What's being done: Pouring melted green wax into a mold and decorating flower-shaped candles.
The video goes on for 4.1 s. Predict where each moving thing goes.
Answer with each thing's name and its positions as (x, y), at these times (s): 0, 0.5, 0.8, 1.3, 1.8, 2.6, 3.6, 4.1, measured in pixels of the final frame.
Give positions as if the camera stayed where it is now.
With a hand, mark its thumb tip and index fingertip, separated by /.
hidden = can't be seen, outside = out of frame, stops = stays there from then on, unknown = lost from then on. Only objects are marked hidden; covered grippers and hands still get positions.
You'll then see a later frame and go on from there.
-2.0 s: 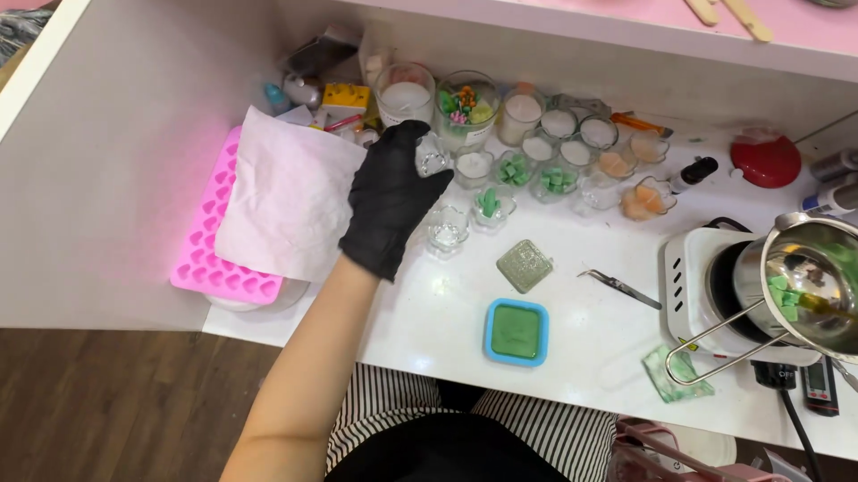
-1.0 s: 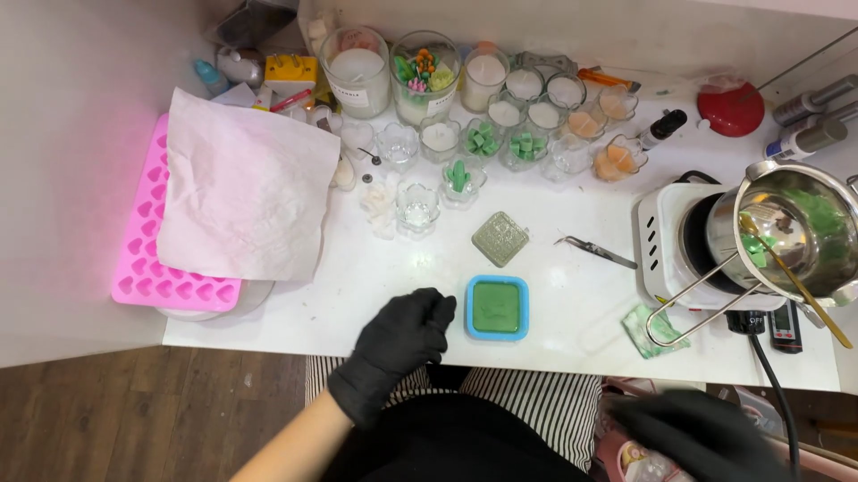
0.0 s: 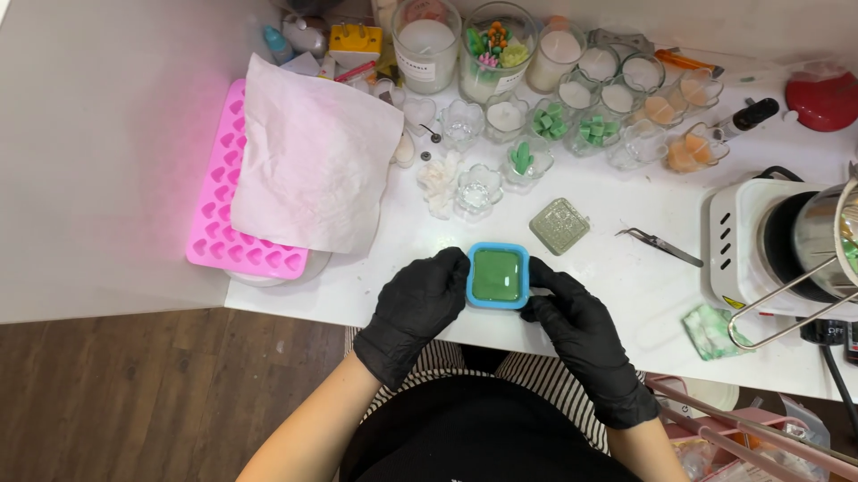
gray-green embossed square piece: (559, 225) (559, 225) (585, 234) (578, 236) (571, 224) (574, 198) stops
left hand: (463, 275)/(462, 265) (435, 276)/(441, 272) (422, 280)/(435, 268) (451, 286)/(458, 280) (403, 260)/(410, 253) (404, 254)/(414, 253) (404, 256)/(413, 251) (384, 245)/(393, 244)
right hand: (536, 306)/(532, 268) (552, 278)/(551, 246) (548, 263)/(607, 195) (552, 263)/(602, 186) (557, 256)/(583, 191) (557, 233)/(558, 202) (557, 256)/(560, 228) (848, 420)/(840, 419)

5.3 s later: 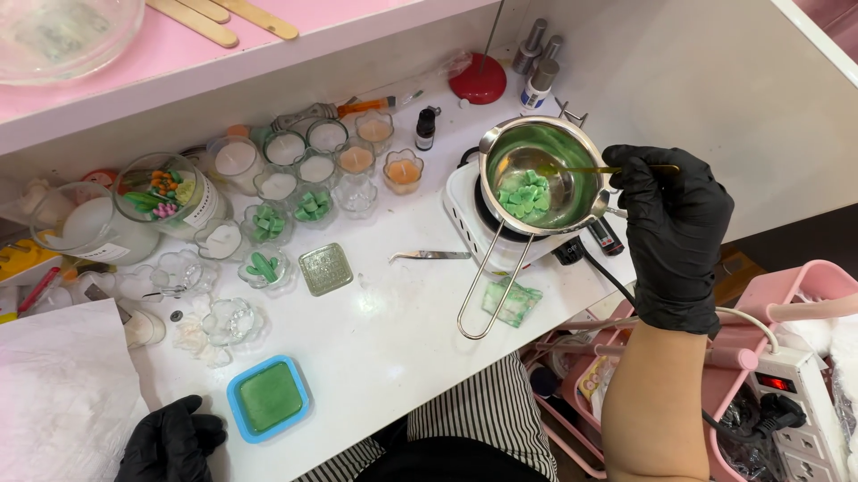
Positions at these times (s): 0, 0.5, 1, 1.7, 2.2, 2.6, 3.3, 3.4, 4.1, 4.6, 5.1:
long gold spoon: (603, 169) (590, 180) (596, 209) (593, 213) (608, 203) (616, 178) (607, 194) (623, 177) (612, 170) (600, 228) (600, 228)
left hand: (192, 422)/(207, 411) (301, 427)/(303, 412) (511, 292)/(484, 230) (507, 286)/(493, 226) (512, 272)/(498, 224) (479, 247)/(479, 220) (426, 306)/(441, 306) (426, 306)/(441, 304) (421, 299)/(438, 301) (446, 309)/(452, 301) (411, 388)/(410, 372)
right hand: (628, 165)/(630, 162) (609, 181)/(607, 166) (606, 221)/(608, 203) (605, 231)/(611, 213) (592, 205)/(590, 192) (611, 198)/(610, 185) (635, 195)/(626, 184) (640, 189)/(631, 178) (638, 178)/(624, 170) (631, 213)/(654, 178) (419, 371)/(406, 354)

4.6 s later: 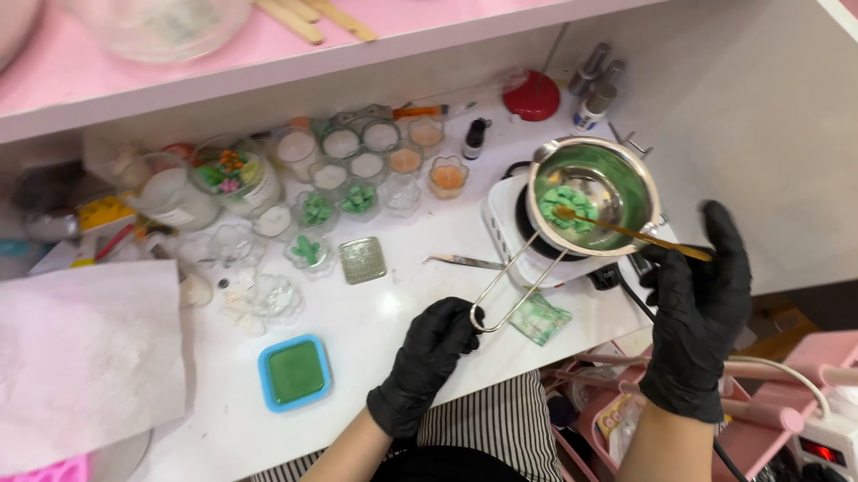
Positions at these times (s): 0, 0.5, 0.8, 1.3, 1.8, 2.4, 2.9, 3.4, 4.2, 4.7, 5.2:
left hand: (467, 324)/(474, 317) (423, 396)/(424, 380) outside (226, 437)/(223, 427) (192, 438)/(216, 428) outside outside unknown
right hand: (676, 256)/(707, 223) (433, 381)/(423, 362) (366, 412)/(344, 398) (392, 386)/(378, 375) (406, 374)/(393, 363) (367, 430)/(393, 415) outside unknown

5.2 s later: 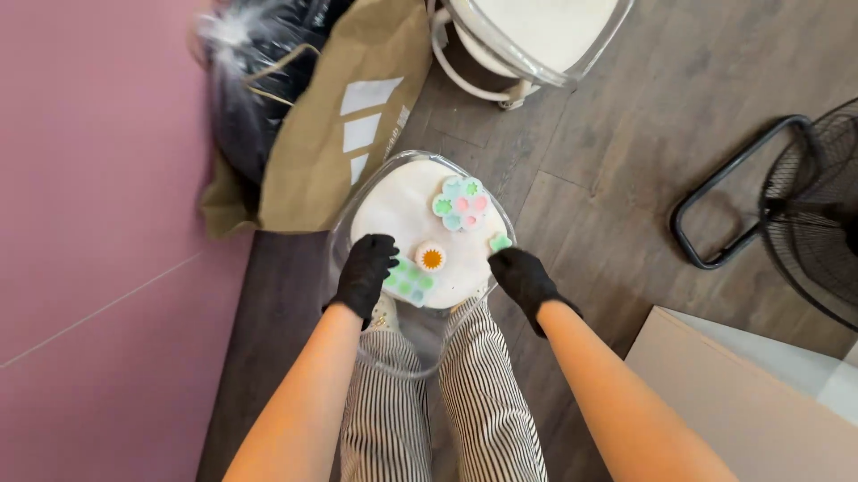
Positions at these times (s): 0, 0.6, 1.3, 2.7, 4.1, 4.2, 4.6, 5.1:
flower-shaped silicone mold with pastel wax: (460, 202) (454, 213) (470, 212) (472, 241) (494, 292) (503, 308) (518, 445) outside
left hand: (391, 244)/(394, 243) (438, 211)/(425, 203) (453, 206)/(453, 202) (444, 211)/(454, 209) (468, 262)/(472, 250) (472, 279)/(483, 270) (456, 403)/(474, 399) outside
right hand: (492, 266)/(492, 262) (481, 211)/(489, 203) (487, 212)/(478, 210) (503, 237)/(503, 213) (526, 288)/(519, 256) (534, 308)/(523, 276) (550, 438)/(529, 396) outside

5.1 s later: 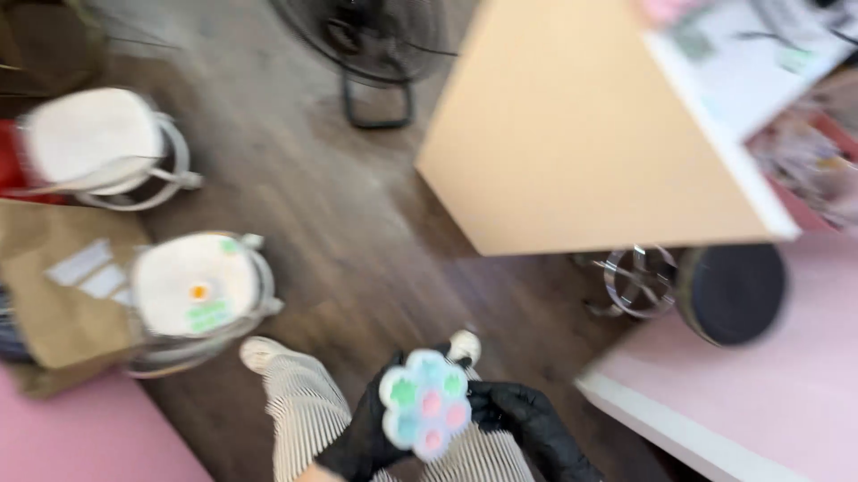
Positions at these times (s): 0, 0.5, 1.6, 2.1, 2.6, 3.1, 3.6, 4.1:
flower-shaped silicone mold with pastel wax: (425, 403) (611, 311) (608, 91) outside outside outside outside outside
curved metal tweezers: hidden (667, 14) (667, 14) outside outside outside outside outside
left hand: (432, 413)/(435, 379) (607, 311)/(627, 285) (610, 51)/(628, 50) outside outside outside outside outside
right hand: (502, 395)/(479, 388) (739, 380)/(704, 359) (675, 53)/(685, 11) (658, 54)/(649, 47) (846, 42)/(811, 47) outside outside outside

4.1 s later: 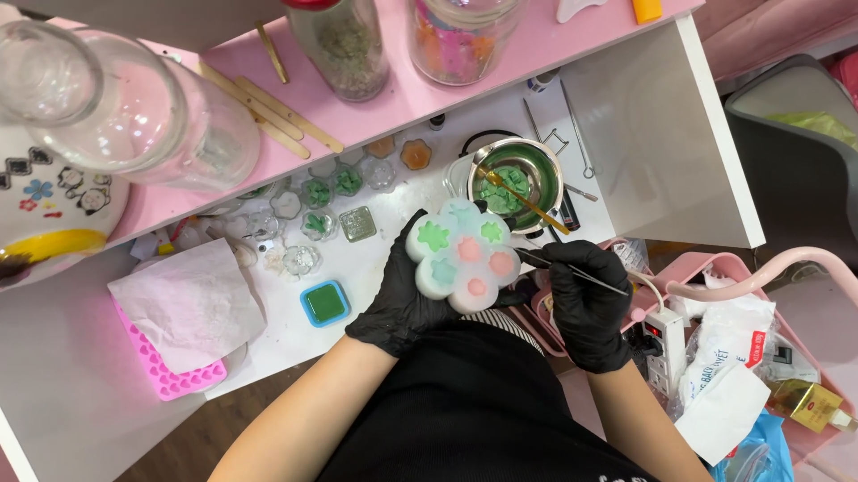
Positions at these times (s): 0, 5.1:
curved metal tweezers: (574, 269) (561, 194)
right hand: (554, 265)/(557, 250) (544, 199)/(548, 194)

